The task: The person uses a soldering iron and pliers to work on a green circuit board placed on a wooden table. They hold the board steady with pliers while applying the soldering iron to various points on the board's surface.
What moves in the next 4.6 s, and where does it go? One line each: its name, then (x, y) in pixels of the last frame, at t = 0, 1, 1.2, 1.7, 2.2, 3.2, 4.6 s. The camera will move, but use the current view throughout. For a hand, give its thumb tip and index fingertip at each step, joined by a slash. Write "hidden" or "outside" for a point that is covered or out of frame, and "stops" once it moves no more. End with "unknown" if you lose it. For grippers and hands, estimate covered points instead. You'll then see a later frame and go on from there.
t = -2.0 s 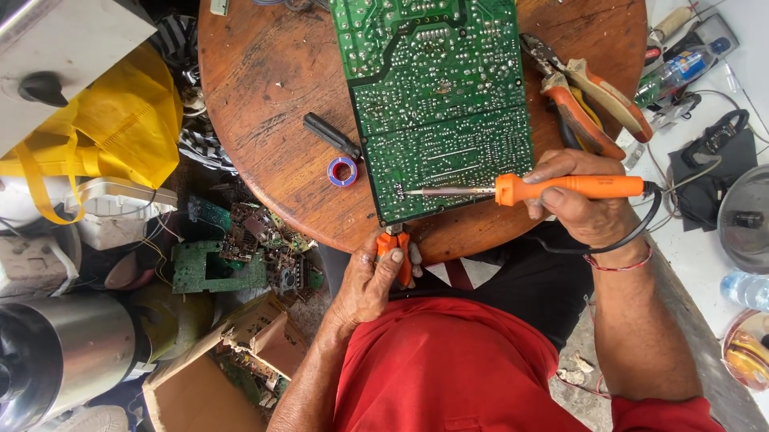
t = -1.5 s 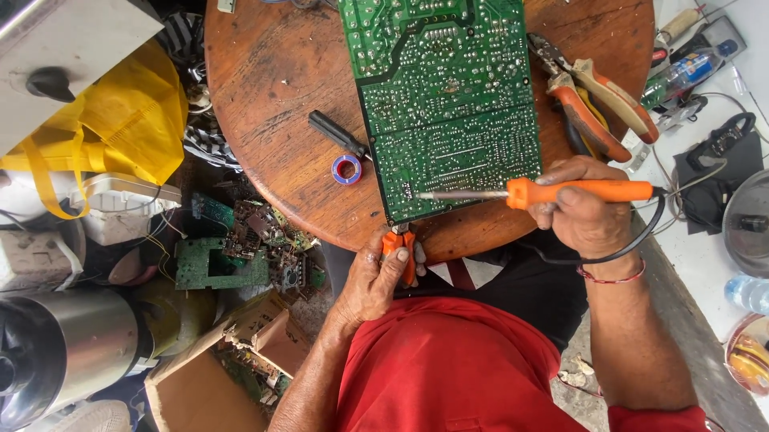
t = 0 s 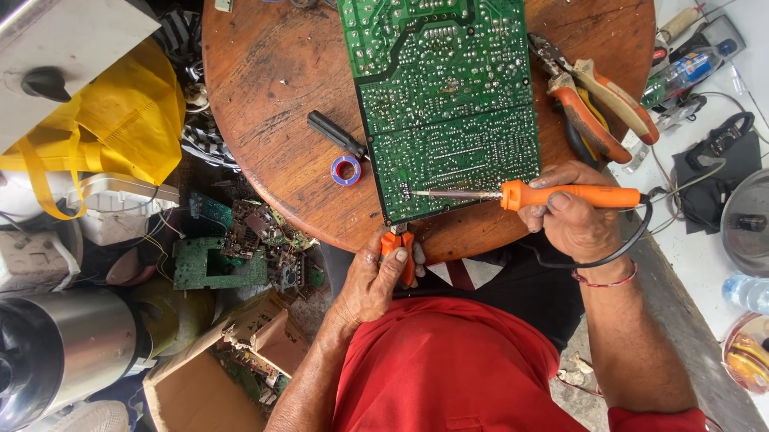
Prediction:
orange soldering iron: (526, 196) (531, 208) (531, 209) (547, 201) (532, 204) (531, 211) (532, 216)
right hand: (553, 200)/(537, 187) (557, 213)/(541, 201) (556, 213)/(540, 201) (578, 207)/(564, 196) (556, 209)/(541, 198) (557, 216)/(542, 205) (555, 223)/(543, 211)

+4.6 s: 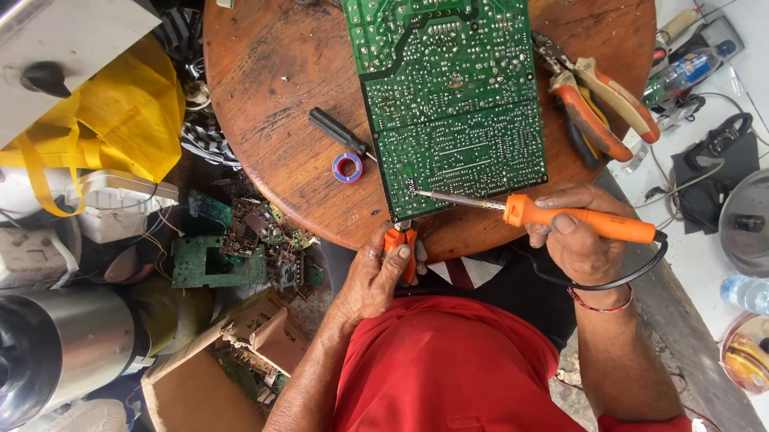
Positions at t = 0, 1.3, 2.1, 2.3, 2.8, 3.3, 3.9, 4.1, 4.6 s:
orange soldering iron: (532, 212) (520, 246) (522, 247) (516, 249) (527, 254) (539, 240) (554, 198) (539, 197) (543, 209)
left hand: (405, 247)/(415, 248) (405, 248)/(417, 251) (406, 248)/(418, 255) (405, 247)/(416, 250) (415, 249)/(418, 232) (419, 249)/(420, 233) (400, 246)/(422, 244) (415, 249)/(423, 234) (420, 253)/(423, 242)
right hand: (556, 219)/(544, 207) (529, 258)/(527, 241) (534, 261)/(532, 242) (526, 266)/(525, 247) (540, 267)/(527, 249) (563, 256)/(553, 239) (575, 209)/(565, 198) (562, 209)/(551, 196) (561, 223)/(552, 208)

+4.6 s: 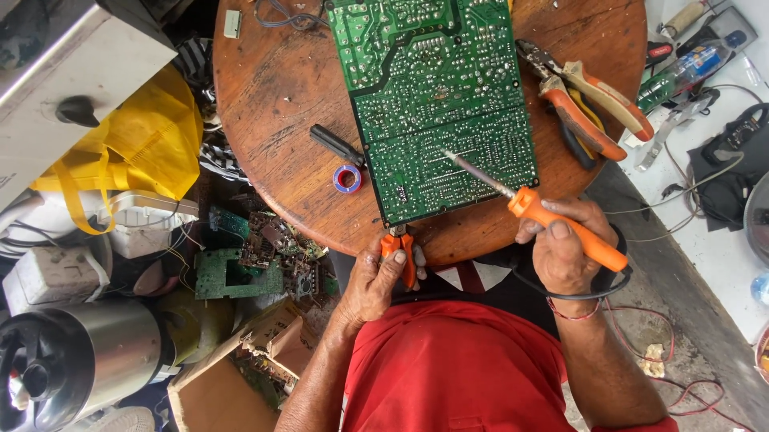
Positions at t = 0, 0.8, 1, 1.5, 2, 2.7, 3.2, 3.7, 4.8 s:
orange soldering iron: (536, 210) (507, 244) (507, 247) (507, 246) (514, 246) (501, 256) (583, 284) (631, 337) (658, 349)
small orange-handled pliers: (396, 250) (398, 250) (398, 250) (397, 249) (399, 248) (396, 250) (405, 261) (402, 281) (407, 254)
large green circuit board: (434, 103) (434, 99) (435, 98) (433, 97) (436, 98) (432, 99) (447, 108) (454, 134) (433, 145)
left hand: (417, 257)/(421, 247) (416, 259)/(416, 234) (416, 258)/(418, 231) (414, 257)/(418, 234) (414, 259)/(416, 232) (415, 258)/(418, 233) (411, 260)/(426, 253) (406, 287)/(417, 271) (422, 262)/(424, 243)
right hand: (553, 224)/(545, 209) (524, 253)/(512, 241) (526, 254)/(513, 244) (523, 259)/(514, 247) (530, 260)/(521, 245) (519, 272)/(511, 256) (605, 306)/(596, 288) (651, 356)/(639, 338) (680, 391)/(673, 352)

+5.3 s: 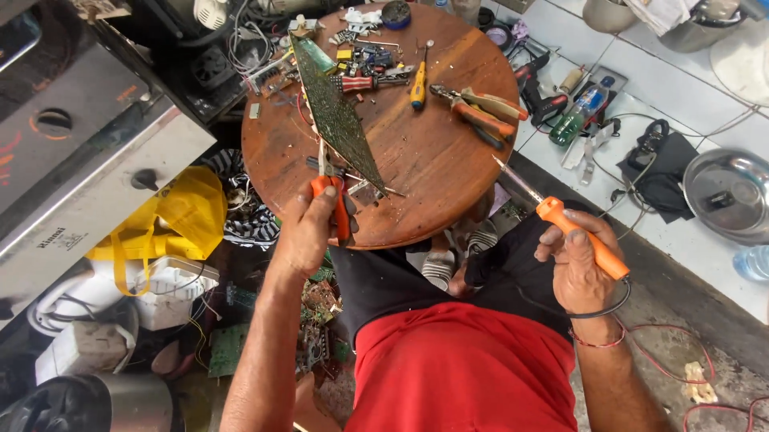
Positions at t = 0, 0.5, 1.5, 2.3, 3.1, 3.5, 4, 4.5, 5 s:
orange soldering iron: (559, 216) (470, 167) (430, 173) (428, 177) (432, 172) (397, 152) (405, 159) (401, 169) (416, 156)
small orange-handled pliers: (328, 192) (298, 221) (295, 251) (340, 220) (345, 205) (356, 210) (354, 218) (353, 236) (382, 221)
large green circuit board: (333, 118) (300, 131) (299, 157) (328, 118) (320, 117) (326, 114) (338, 125) (341, 135) (346, 123)
left hand: (326, 185)/(341, 189) (301, 223)/(316, 209) (296, 252)/(316, 238) (346, 228)/(346, 211) (352, 207)/(357, 194) (355, 211)/(366, 203) (357, 213)/(376, 216) (357, 235)/(372, 230) (388, 218)/(399, 213)
right hand: (578, 233)/(567, 217) (449, 194)/(462, 173) (407, 200)/(419, 179) (410, 207)/(421, 183) (412, 204)/(424, 179) (381, 197)/(391, 167) (396, 181)/(393, 171) (399, 190)/(393, 184) (416, 172)/(411, 171)

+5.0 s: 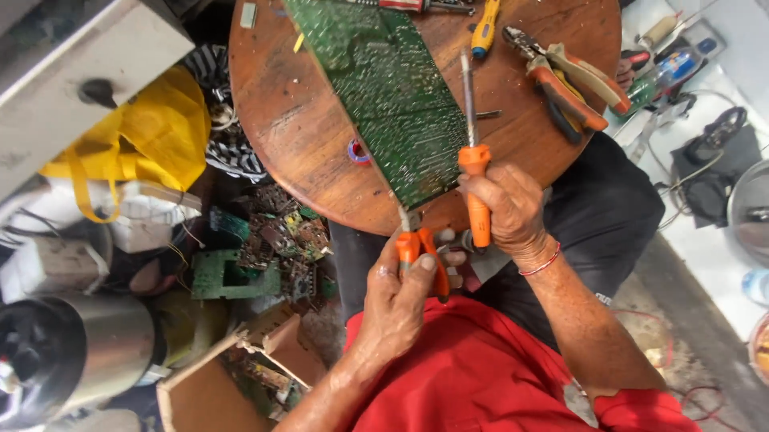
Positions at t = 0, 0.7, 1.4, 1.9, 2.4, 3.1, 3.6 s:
orange soldering iron: (473, 156) (478, 150) (475, 144) (475, 228) (471, 219) (486, 218) (484, 214)
small orange-handled pliers: (416, 248) (431, 237) (414, 229) (408, 228) (426, 215) (455, 204) (456, 205)
large green circuit board: (387, 96) (396, 100) (416, 92) (418, 80) stops
left hand: (428, 255)/(438, 234) (450, 253)/(462, 233) (421, 229)/(432, 214) (412, 229)/(427, 227) (430, 211)/(450, 217) (460, 202)/(468, 212) (364, 176)/(345, 157)
right hand: (469, 176)/(464, 177) (461, 199)/(465, 168) (468, 175)/(460, 171) (469, 286)/(473, 245) (442, 280)/(466, 240) (462, 254)/(477, 238) (460, 246)/(477, 229)

